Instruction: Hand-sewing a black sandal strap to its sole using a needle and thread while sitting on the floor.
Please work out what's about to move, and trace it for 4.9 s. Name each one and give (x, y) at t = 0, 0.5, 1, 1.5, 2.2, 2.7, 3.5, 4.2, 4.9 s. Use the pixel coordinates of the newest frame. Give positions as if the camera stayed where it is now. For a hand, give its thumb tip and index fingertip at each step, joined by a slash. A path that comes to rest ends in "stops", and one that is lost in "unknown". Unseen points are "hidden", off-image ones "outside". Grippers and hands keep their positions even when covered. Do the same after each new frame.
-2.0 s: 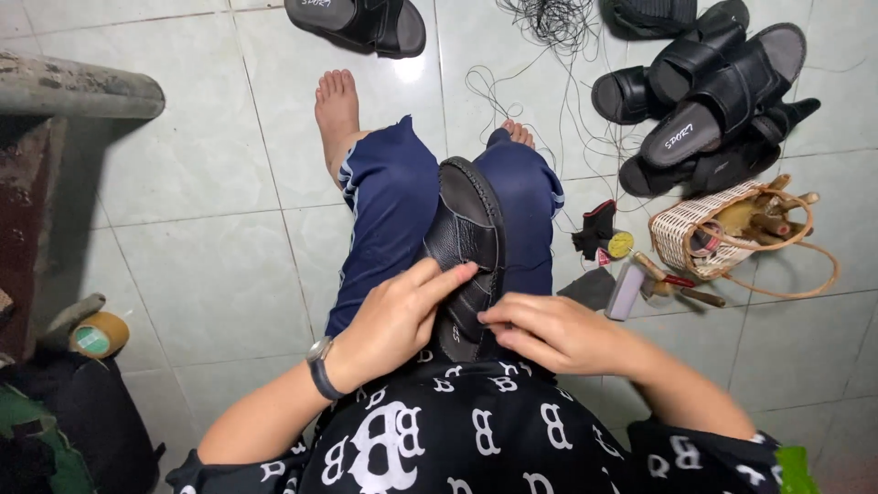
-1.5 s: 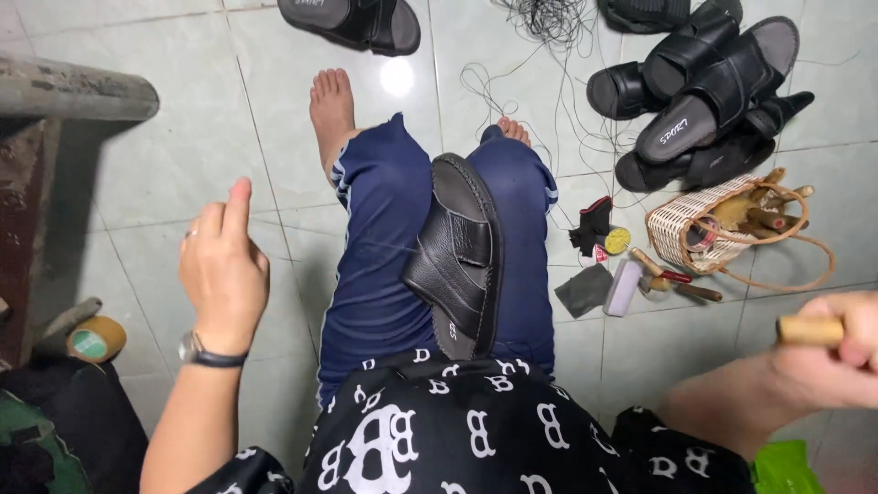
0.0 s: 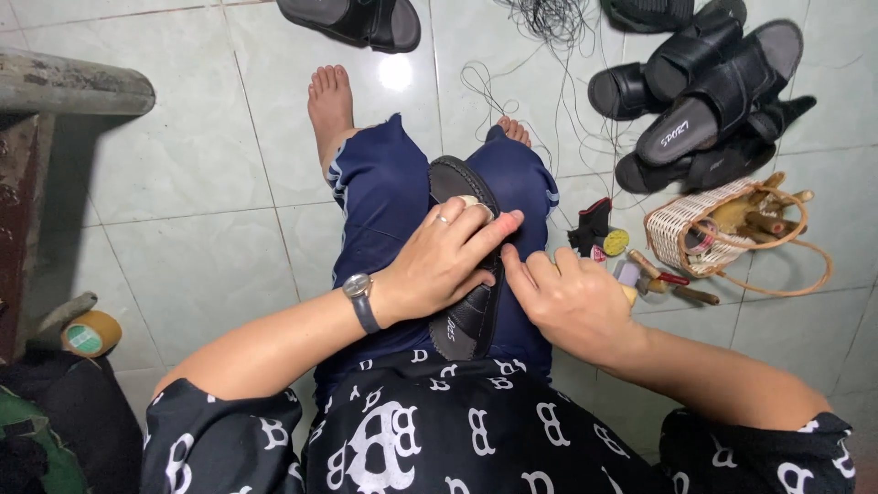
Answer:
black slide sandal: (464, 258) (460, 261) (449, 252) (450, 252) (485, 262) (482, 266) (469, 268) stops
wooden-handled sewing awl: (627, 294) (586, 281) (549, 269) (515, 258) (531, 269) (542, 277) (522, 302) (505, 323) (513, 336)
left hand: (500, 281)/(516, 208) (462, 287)/(449, 238) (467, 293)/(482, 283) (484, 293)/(482, 282) (457, 266)/(462, 220) (491, 233)/(467, 246) (493, 220)/(485, 222) (496, 221)/(481, 240) (495, 237)/(455, 266)
right hand: (525, 266)/(507, 245) (511, 272)/(498, 253) (507, 257)/(490, 236) (515, 261)/(500, 246) (533, 331)/(521, 336) (551, 273)/(531, 263) (643, 307)/(630, 277) (476, 315)/(472, 275) (482, 330)/(479, 285)

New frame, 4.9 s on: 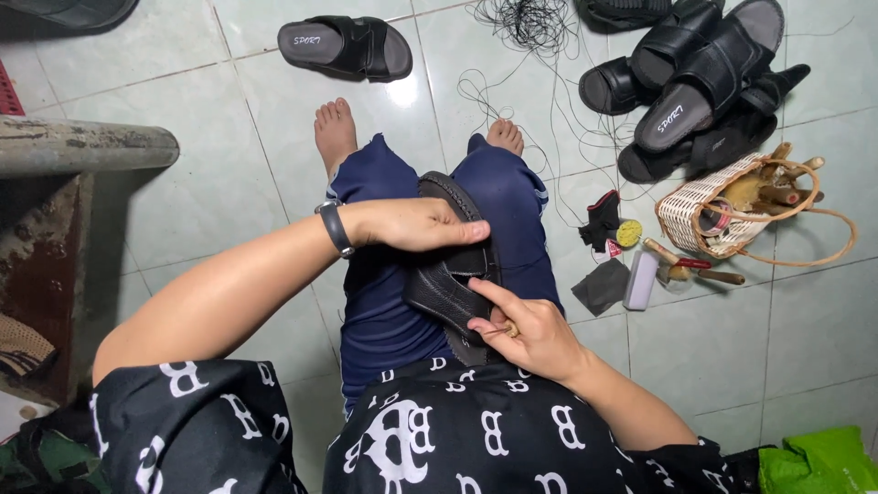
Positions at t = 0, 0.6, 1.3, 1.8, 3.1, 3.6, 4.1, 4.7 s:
black slide sandal: (456, 269) (452, 270) (453, 257) (453, 257) (458, 265) (456, 264) (460, 268) (471, 280)
wooden-handled sewing awl: (506, 328) (529, 301) (555, 271) (592, 257) (492, 259) hidden hidden hidden
black sewing thread: hidden hidden (503, 261) (520, 255) hidden hidden hidden hidden
left hand: (478, 233)/(445, 266) (480, 225)/(448, 257) (453, 193)/(440, 191) (283, 121)/(265, 99) (495, 279)/(475, 227) (492, 289)/(472, 227) (411, 221)/(409, 222) (456, 256)/(479, 240)
right hand: (476, 325)/(467, 281) (462, 333)/(452, 280) (527, 265)/(519, 259) (582, 232)/(579, 202) (523, 271)/(491, 249) (501, 271)/(496, 259) (517, 302)/(510, 266) (524, 313)/(520, 277)

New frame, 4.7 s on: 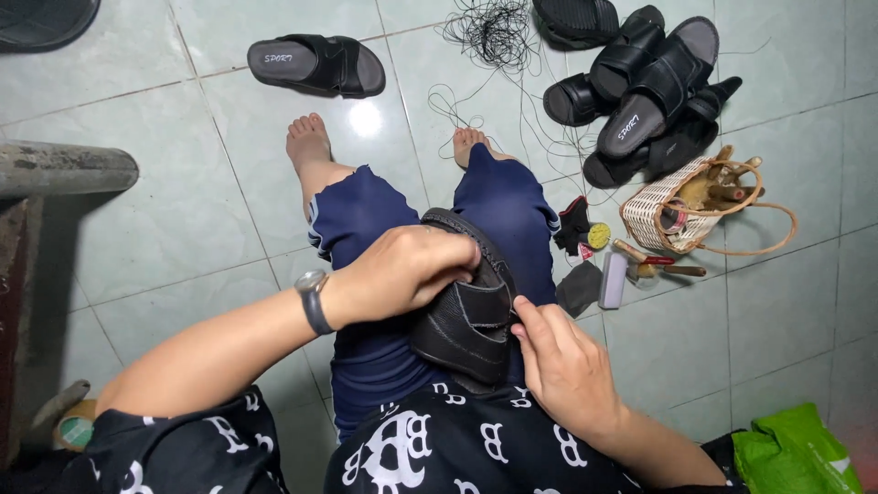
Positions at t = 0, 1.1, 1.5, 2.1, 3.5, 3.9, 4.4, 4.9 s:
black slide sandal: (466, 302) (453, 274) (453, 274) (453, 274) (452, 283) (448, 274) (470, 276) (493, 299)
wooden-handled sewing awl: hidden hidden (759, 287) (514, 302) hidden hidden hidden hidden
black sewing thread: hidden (505, 272) (324, 219) (417, 235) hidden hidden hidden hidden
left hand: (452, 280)/(476, 265) (434, 228)/(437, 225) (204, 207)/(210, 158) (383, 186)/(395, 221) (484, 304)/(485, 246) (486, 289)/(485, 249) (495, 290)/(486, 222) (494, 155)/(500, 173)
right hand: (518, 331)/(514, 296) (514, 293)/(507, 287) (803, 266)/(789, 290) (520, 267)/(480, 246) (500, 285)/(492, 269) (522, 280)/(493, 261) (515, 276)/(511, 261) (550, 237)/(544, 219)

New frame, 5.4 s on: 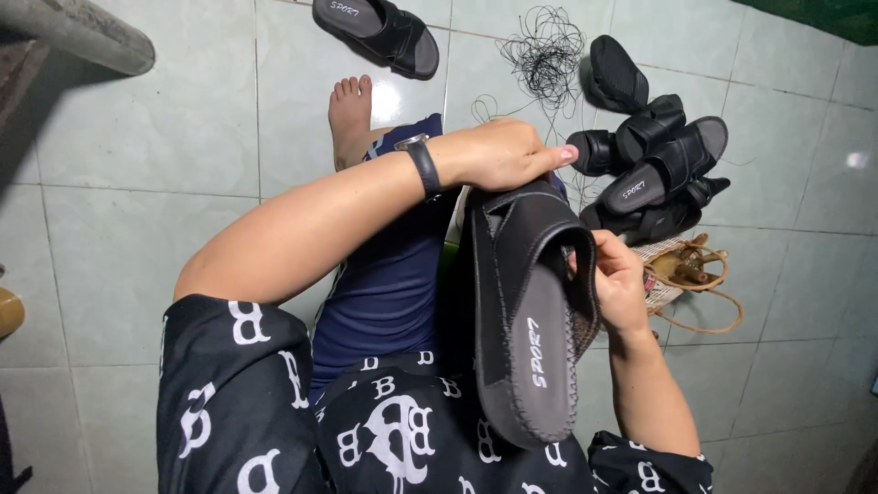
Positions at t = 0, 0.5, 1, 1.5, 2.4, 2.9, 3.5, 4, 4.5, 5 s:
black slide sandal: (532, 302) (526, 310) (493, 240) (504, 210) (506, 198) (512, 192) (512, 192) (512, 192) (502, 200) (512, 189)
wooden-handled sewing awl: hidden hidden hidden hidden hidden hidden (581, 237) (564, 227) (573, 225) hidden
black sewing thread: hidden hidden hidden hidden (555, 217) (542, 219) (494, 179) (496, 172) hidden hidden
left hand: (572, 151)/(542, 191) (560, 172)/(526, 204) (512, 197)/(533, 185) (505, 193)/(496, 193) (499, 188)/(505, 176) (494, 143)/(500, 149) (477, 171)/(465, 150) (483, 98)/(478, 129) (530, 234)/(519, 185) (511, 210)/(523, 160)
right hand: (568, 255)/(572, 245) (562, 267)/(565, 262) (540, 249)/(541, 232) (536, 237)/(536, 216) (597, 255)/(577, 216) (548, 240)/(544, 224) (564, 236)/(572, 197) (572, 208)/(545, 192) (559, 226)/(531, 202) (533, 228)/(531, 211)

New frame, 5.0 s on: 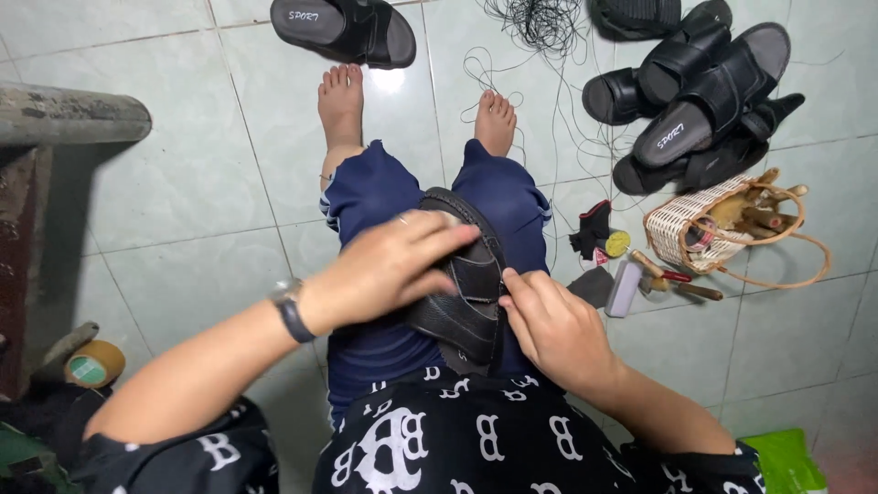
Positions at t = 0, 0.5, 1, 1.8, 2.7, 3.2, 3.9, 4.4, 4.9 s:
wooden-handled sewing awl: hidden hidden hidden (498, 283) (696, 317) (805, 335) (525, 301) (503, 281) hidden
left hand: (462, 306)/(467, 240) (469, 266)/(487, 270) (473, 256)/(473, 247) (466, 265)/(465, 240) (445, 229)/(462, 225) (241, 169)/(259, 152) (368, 180)/(382, 213) (495, 318)/(477, 252) (504, 298)/(486, 246)
right hand: (503, 295)/(499, 273) (514, 306)/(509, 275) (570, 302)/(546, 268) (522, 302)/(497, 273) (510, 345)/(483, 342) (866, 324)/(844, 347) (524, 285)/(496, 260) (538, 294)/(502, 270) (508, 283)/(491, 262)

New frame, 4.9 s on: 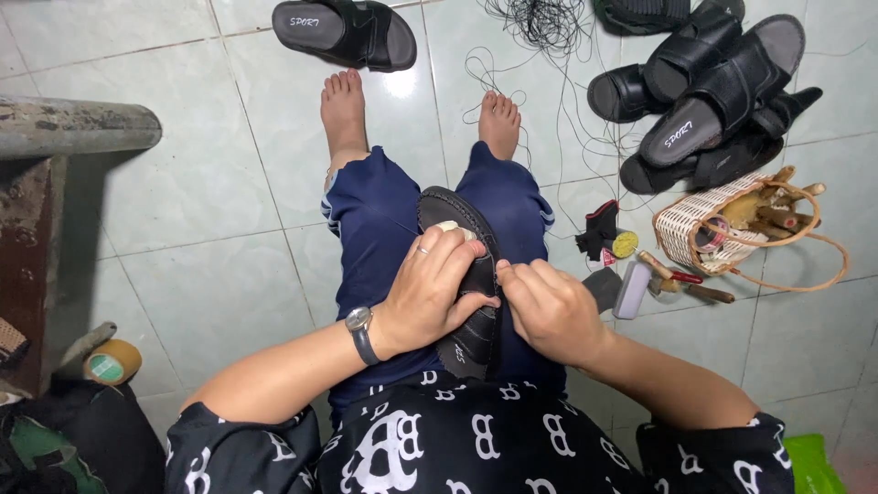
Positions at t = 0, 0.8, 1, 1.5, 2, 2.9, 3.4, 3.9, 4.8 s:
black slide sandal: (461, 283) (460, 266) (460, 260) (460, 271) (461, 270) (461, 270) (462, 273) (461, 272) (468, 269)
wooden-handled sewing awl: hidden hidden hidden hidden hidden (520, 279) (504, 266) hidden hidden
black sewing thread: hidden hidden hidden hidden (521, 269) (443, 241) hidden hidden (540, 266)
left hand: (505, 298)/(486, 246) (446, 238)/(474, 239) (463, 236)/(460, 213) (444, 239)/(463, 222) (350, 218)/(382, 210) (409, 166)/(414, 205) (504, 294)/(486, 247) (446, 267)/(448, 223) (466, 247)/(480, 235)
right hand: (509, 283)/(492, 263) (512, 291)/(502, 249) (511, 277)/(513, 244) (563, 333)/(499, 305) (634, 280)/(629, 273) (518, 266)/(491, 244) (535, 282)/(499, 258) (505, 285)/(500, 263) (616, 302)/(576, 261)

